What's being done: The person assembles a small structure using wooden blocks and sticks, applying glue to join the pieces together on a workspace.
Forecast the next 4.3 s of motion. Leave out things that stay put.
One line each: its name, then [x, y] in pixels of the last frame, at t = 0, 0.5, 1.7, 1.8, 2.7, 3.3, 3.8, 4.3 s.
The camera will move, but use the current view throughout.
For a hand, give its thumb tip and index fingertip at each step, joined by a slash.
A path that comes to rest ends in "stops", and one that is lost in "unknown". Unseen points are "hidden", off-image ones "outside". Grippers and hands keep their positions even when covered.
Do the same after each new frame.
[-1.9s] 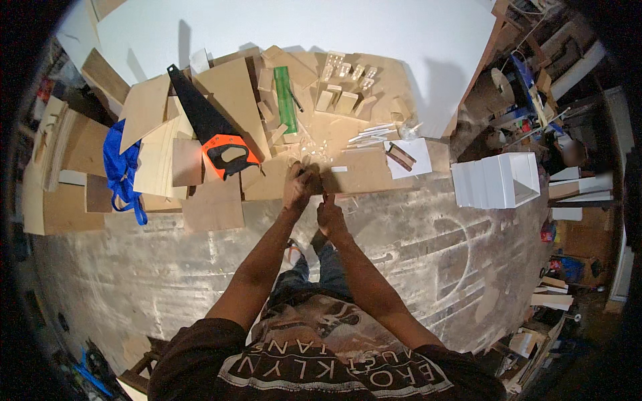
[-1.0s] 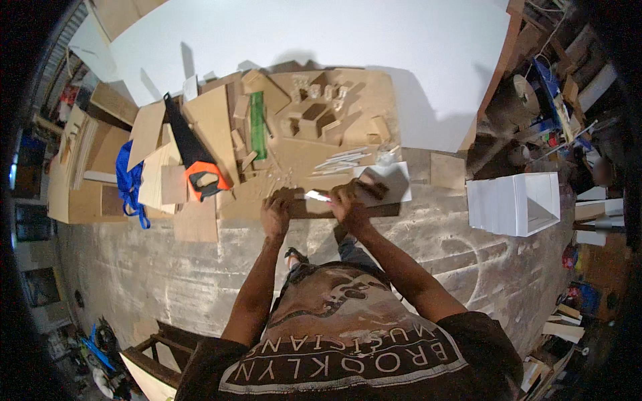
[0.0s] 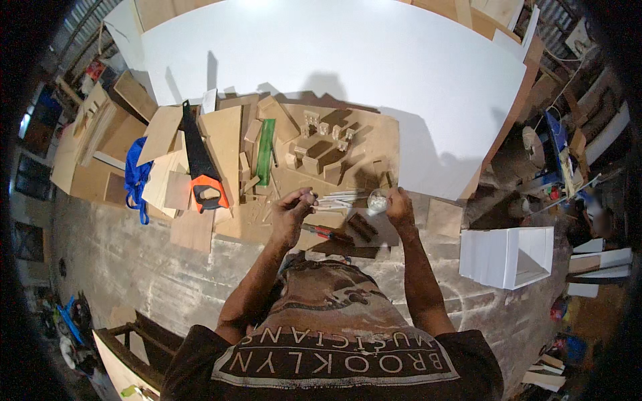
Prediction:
thin white glue applicator stick: [388, 186] [393, 194] [355, 211] [354, 211] [351, 209] [349, 144] stops
tiny cut wooden piece: [312, 193] [326, 192] [335, 207] [335, 206] [327, 205] [255, 215] [233, 200] [226, 190]
left hand: [310, 196]/[311, 190] [321, 196]/[326, 187] [333, 210]/[336, 206] [333, 210]/[336, 205] [324, 208]/[328, 204] [258, 218]/[259, 215] [233, 201]/[234, 199] [226, 191]/[229, 189]
right hand: [391, 197]/[393, 193] [403, 203]/[404, 197] [371, 216]/[372, 211] [369, 217]/[370, 211] [370, 214]/[371, 209] [359, 149]/[358, 149] [345, 146]/[347, 145] [346, 149]/[349, 148]

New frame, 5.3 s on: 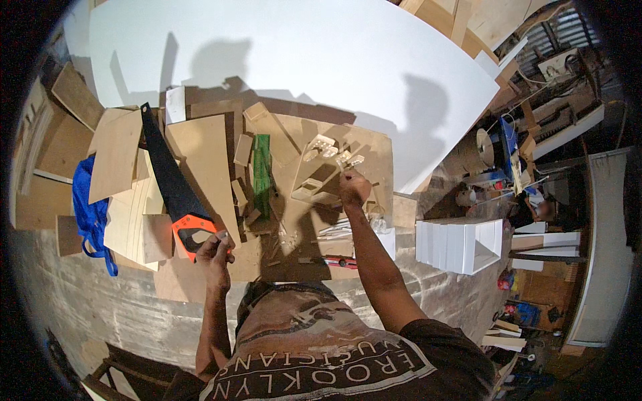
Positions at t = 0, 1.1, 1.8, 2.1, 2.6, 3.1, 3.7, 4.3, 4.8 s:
thin white glue applicator stick: [343, 169] [344, 171] [343, 170] [343, 172] [390, 194] [386, 225] [355, 177] [346, 171] [346, 172]
tiny cut wooden piece: [225, 236] [227, 240] [226, 241] [227, 240] [232, 240] [245, 244] [230, 238] [212, 243] [213, 243]
left hand: [225, 238]/[227, 234] [227, 243]/[228, 239] [227, 243]/[228, 239] [227, 243]/[228, 239] [234, 244]/[234, 239] [247, 247]/[248, 244] [232, 242]/[231, 236] [215, 247]/[216, 242] [216, 248]/[217, 243]
right hand: [343, 173]/[345, 173] [346, 173]/[346, 173] [345, 172]/[346, 173] [345, 174]/[347, 174] [396, 202]/[396, 198] [387, 224]/[387, 225] [351, 176]/[352, 177] [343, 170]/[347, 170] [343, 170]/[347, 170]

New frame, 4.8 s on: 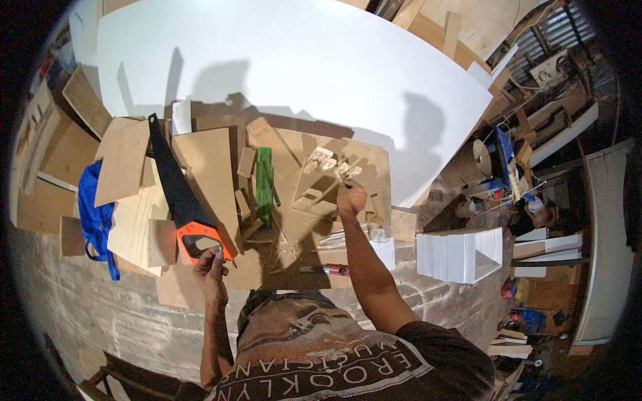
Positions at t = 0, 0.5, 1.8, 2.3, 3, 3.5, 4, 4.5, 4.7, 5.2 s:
thin white glue applicator stick: [345, 183] [345, 182] [384, 230] [404, 230] [413, 230] [414, 232] [415, 232] [407, 226] stops
tiny cut wooden piece: [217, 249] [217, 251] [342, 233] [364, 220] [340, 184] [332, 174] hidden hidden hidden hidden
left hand: [220, 253]/[220, 249] [220, 255]/[220, 251] [342, 238]/[340, 232] [365, 225]/[362, 218] [343, 189]/[341, 186] [334, 177]/[332, 173] [332, 166]/[327, 165] [306, 169]/[304, 174] [316, 165]/[313, 172] [322, 171]/[318, 175]
right hand: [342, 182]/[346, 182] [343, 181]/[347, 181] [388, 235]/[392, 228] [405, 230]/[406, 220] [412, 230]/[412, 224] [413, 232]/[412, 226] [413, 234]/[412, 228] [406, 229]/[404, 223] stops

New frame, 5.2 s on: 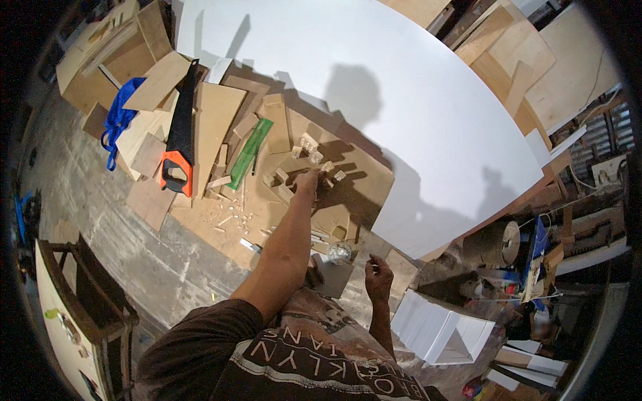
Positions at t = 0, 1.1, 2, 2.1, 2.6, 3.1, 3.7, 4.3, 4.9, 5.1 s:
thin white glue applicator stick: [372, 262] [371, 262] [364, 260] [365, 261] [365, 263] [363, 265] [361, 265] [382, 190] [343, 158] [348, 163]
left hand: [319, 169]/[316, 172] [320, 166]/[317, 173] [321, 164]/[316, 176] [325, 171]/[320, 177] [321, 162]/[316, 174] [318, 165]/[313, 164] [314, 165]/[312, 171] [264, 282]/[264, 281] [209, 326]/[209, 329] [201, 322]/[204, 325]
right hand: [369, 263]/[371, 256] [369, 264]/[371, 258] [361, 262]/[363, 255] [363, 263]/[364, 256] [362, 263]/[364, 257] [361, 266]/[365, 259] [359, 267]/[362, 260] [377, 192]/[379, 183] [344, 162]/[347, 151] [346, 165]/[345, 156]

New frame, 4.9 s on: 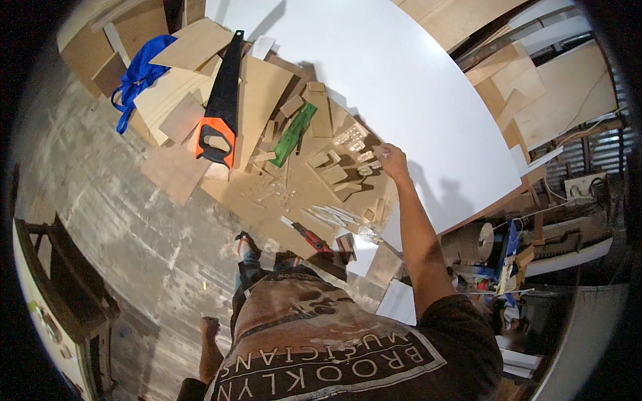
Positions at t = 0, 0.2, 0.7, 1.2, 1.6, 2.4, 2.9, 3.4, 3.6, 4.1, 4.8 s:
thin white glue applicator stick: [380, 151] [384, 156] [366, 157] [366, 157] [368, 158] [392, 241] hidden hidden hidden hidden hidden
left hand: [215, 314]/[214, 317] [208, 309]/[210, 313] [207, 318]/[209, 321] [211, 321]/[214, 323] [213, 321]/[215, 322] [195, 302]/[192, 299] [209, 269]/[206, 274] [222, 300]/[217, 302] [219, 305]/[218, 306] [228, 313]/[220, 314] [184, 249]/[183, 250]
right hand: [381, 155]/[383, 146] [383, 157]/[382, 150] [372, 159]/[364, 157] [373, 163]/[365, 158] [374, 161]/[365, 157] [402, 233]/[409, 224] [340, 316]/[343, 315] [348, 317]/[347, 317] [352, 302]/[353, 300] [337, 310]/[335, 310] [306, 308]/[308, 306]

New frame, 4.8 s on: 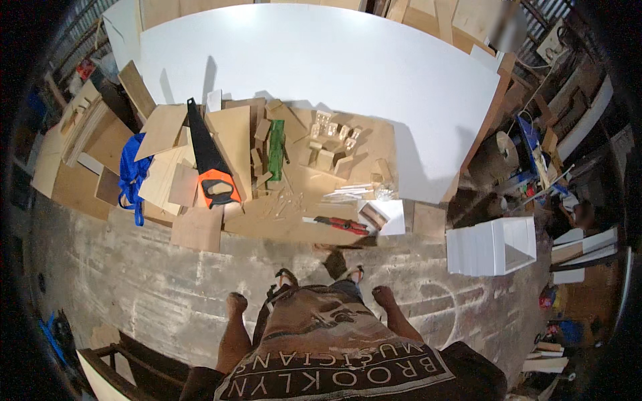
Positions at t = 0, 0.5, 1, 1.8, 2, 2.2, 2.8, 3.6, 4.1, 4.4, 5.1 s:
short flat white stick: [309, 220] [309, 220] [309, 220] [310, 205] [314, 208] [320, 218] [323, 208] [332, 231] hidden hidden hidden
left hand: [238, 298]/[237, 301] [224, 295]/[224, 294] [221, 315]/[222, 316] [240, 276]/[241, 277] [274, 240]/[274, 245] [313, 218]/[315, 226] [317, 208]/[318, 207] [278, 228]/[271, 234] [253, 234]/[252, 234] [260, 234]/[259, 231] [276, 220]/[274, 215]
right hand: [369, 291]/[371, 289] [343, 261]/[348, 258] [313, 228]/[317, 224] [316, 206]/[315, 199] [323, 209]/[320, 208] [327, 221]/[322, 219] [329, 212]/[327, 211] [336, 230]/[338, 232] [325, 220]/[327, 215] [353, 246]/[351, 245] [380, 255]/[377, 253]

